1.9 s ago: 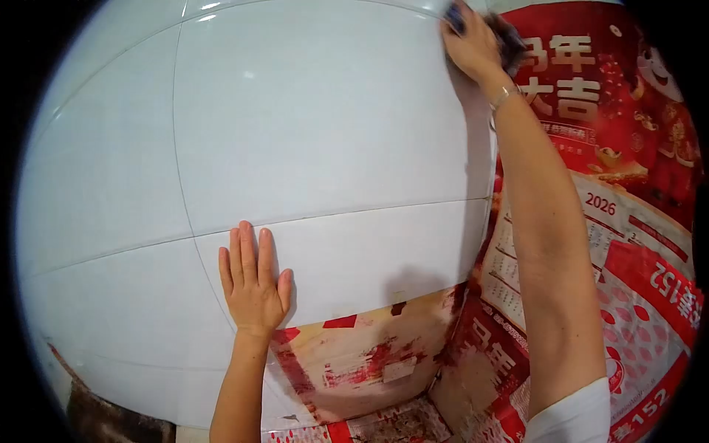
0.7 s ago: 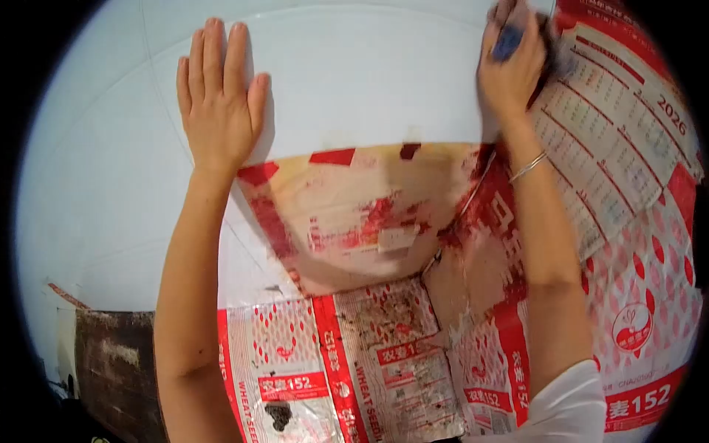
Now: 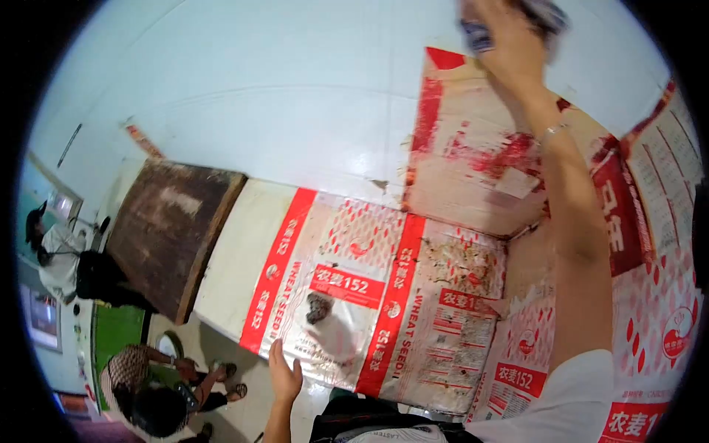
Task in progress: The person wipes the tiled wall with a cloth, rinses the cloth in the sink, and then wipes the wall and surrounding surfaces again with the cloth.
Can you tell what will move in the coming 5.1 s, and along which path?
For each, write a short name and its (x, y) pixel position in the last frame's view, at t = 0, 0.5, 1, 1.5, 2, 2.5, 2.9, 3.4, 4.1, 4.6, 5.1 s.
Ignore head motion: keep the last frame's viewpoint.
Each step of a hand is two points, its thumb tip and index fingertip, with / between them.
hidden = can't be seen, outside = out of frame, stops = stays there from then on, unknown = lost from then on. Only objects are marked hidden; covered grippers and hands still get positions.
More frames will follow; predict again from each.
blue and pink patterned cloth: (514, 22) (420, 111) (336, 155) (321, 75) (308, 179) (221, 49) (278, 174) (203, 129) (193, 133) outside (228, 98)
left hand: (295, 359)/(280, 338) (224, 312)/(210, 296) (214, 299)/(205, 287) (201, 305)/(192, 294) (210, 276)/(209, 266) (195, 271)/(193, 261) (192, 276)/(192, 270) (184, 266)/(187, 264) (179, 261)/(181, 257) (165, 246)/(164, 240) (174, 255)/(175, 250)
right hand: (498, 21)/(474, 3) (433, 124)/(422, 119) (341, 163)/(327, 158) (334, 81)/(313, 72) (312, 183)/(310, 181) (229, 53)/(210, 47) (279, 179)/(278, 181) (205, 135)/(202, 135) (194, 135)/(191, 138) outside (235, 103)/(225, 105)

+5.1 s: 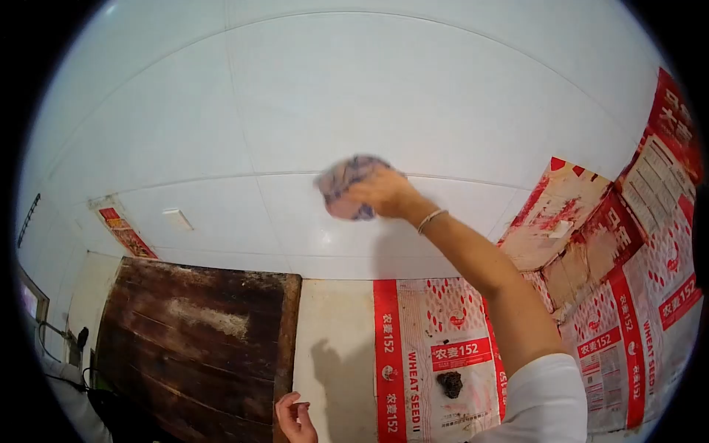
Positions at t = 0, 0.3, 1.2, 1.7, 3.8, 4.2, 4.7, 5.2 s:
blue and pink patterned cloth: (354, 186) (492, 76) (525, 178) (422, 245) hidden (125, 111) (238, 259) (409, 281)
left hand: (299, 404)/(296, 396) (318, 412)/(318, 405) (331, 414)/(336, 411) (331, 419)/(335, 416) unknown
right hand: (368, 194)/(349, 195) (481, 88)/(477, 62) (544, 174)/(542, 166) (408, 253)/(400, 249) unknown

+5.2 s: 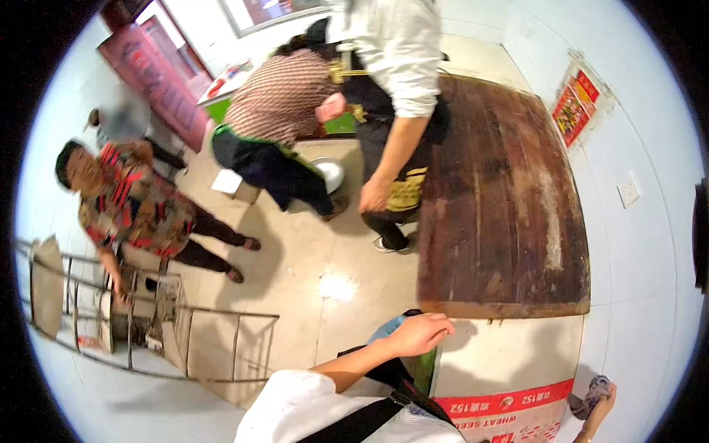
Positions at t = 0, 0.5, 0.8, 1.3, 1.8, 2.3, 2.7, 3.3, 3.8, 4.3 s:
blue and pink patterned cloth: (593, 396) (496, 356) (404, 301) (280, 241) (230, 169) (199, 170) (185, 152) (212, 118) (240, 122) (247, 114)
left hand: (471, 309)/(474, 308) (386, 337)/(392, 332) (279, 331)/(283, 324) (205, 304)/(209, 300) (210, 211)/(208, 201) (190, 174)/(196, 173) (175, 146)/(181, 145) (207, 109)/(209, 111) (243, 114)/(248, 118) (257, 109)/(259, 116)
right hand: (605, 375)/(607, 366) (519, 345)/(510, 338) (408, 278)/(414, 269) (277, 219)/(280, 223) (232, 155)/(238, 159) (204, 153)/(207, 153) (207, 154)/(207, 158) (217, 91)/(216, 94) (244, 77)/(242, 80) (251, 76)/(251, 79)

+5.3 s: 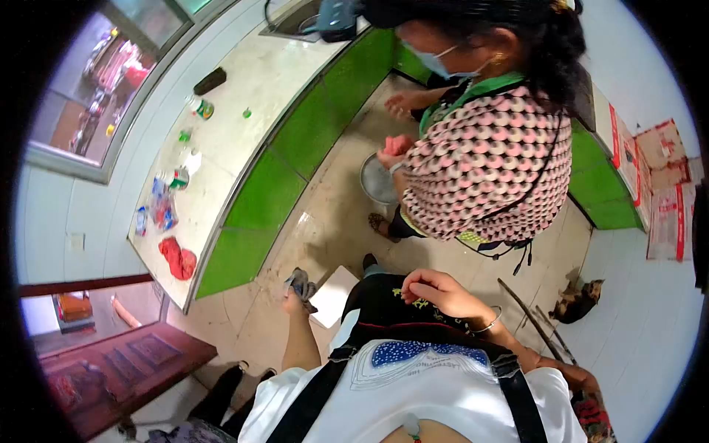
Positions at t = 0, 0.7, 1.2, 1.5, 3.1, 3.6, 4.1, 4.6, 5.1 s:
blue and pink patterned cloth: (300, 288) (322, 298) (317, 298) (327, 320) hidden (434, 414) (443, 403) (445, 409) (460, 393)
left hand: (292, 282)/(294, 279) (299, 289)/(310, 292) (299, 293)/(304, 298) (312, 309)/(319, 311) unknown
right hand: (413, 283)/(405, 288) (473, 295)/(466, 299) (480, 296)/(478, 310) (515, 274)/(513, 291) unknown

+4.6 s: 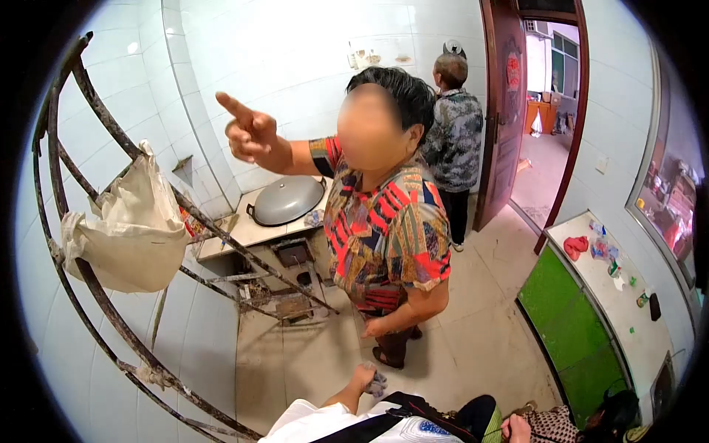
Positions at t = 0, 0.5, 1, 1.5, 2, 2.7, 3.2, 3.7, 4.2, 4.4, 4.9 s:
blue and pink patterned cloth: (376, 382) (369, 402) (418, 377) (378, 388) (403, 390) (381, 398) (398, 392) (444, 416) outside hidden hidden
left hand: (376, 366)/(372, 370) (377, 386)/(373, 388) (418, 371)/(415, 371) (390, 377)/(384, 378) (405, 378)/(399, 376) (388, 383)/(384, 385) (403, 390)/(406, 389) (462, 416)/(454, 421) outside unknown
right hand: (515, 414)/(507, 430) outside outside (520, 433)/outside (516, 435)/outside (506, 441)/outside outside outside unknown

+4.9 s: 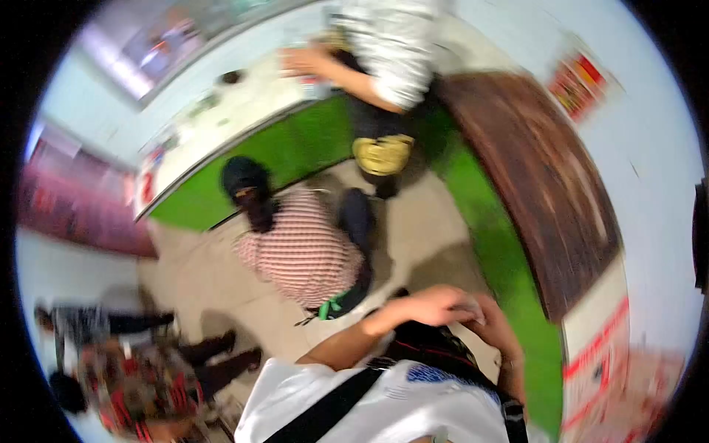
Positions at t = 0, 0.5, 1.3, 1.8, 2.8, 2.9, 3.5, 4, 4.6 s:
blue and pink patterned cloth: (470, 310) (419, 214) (442, 218) (442, 230) (441, 254) (445, 254) (462, 241) stops
left hand: (470, 314)/(475, 313) (407, 210)/(405, 203) (442, 229)/(433, 224) (447, 242)/(438, 238) (442, 271)/(434, 264) (445, 271)/(436, 263) (451, 257)/(440, 249) stops
right hand: (465, 314)/(470, 291) (419, 210)/(415, 206) (444, 205)/(438, 207) (449, 220)/(443, 222) (443, 243)/(438, 244) (446, 243)/(441, 244) (461, 228)/(461, 232) (458, 228)/(454, 230) (452, 230)/(451, 230)

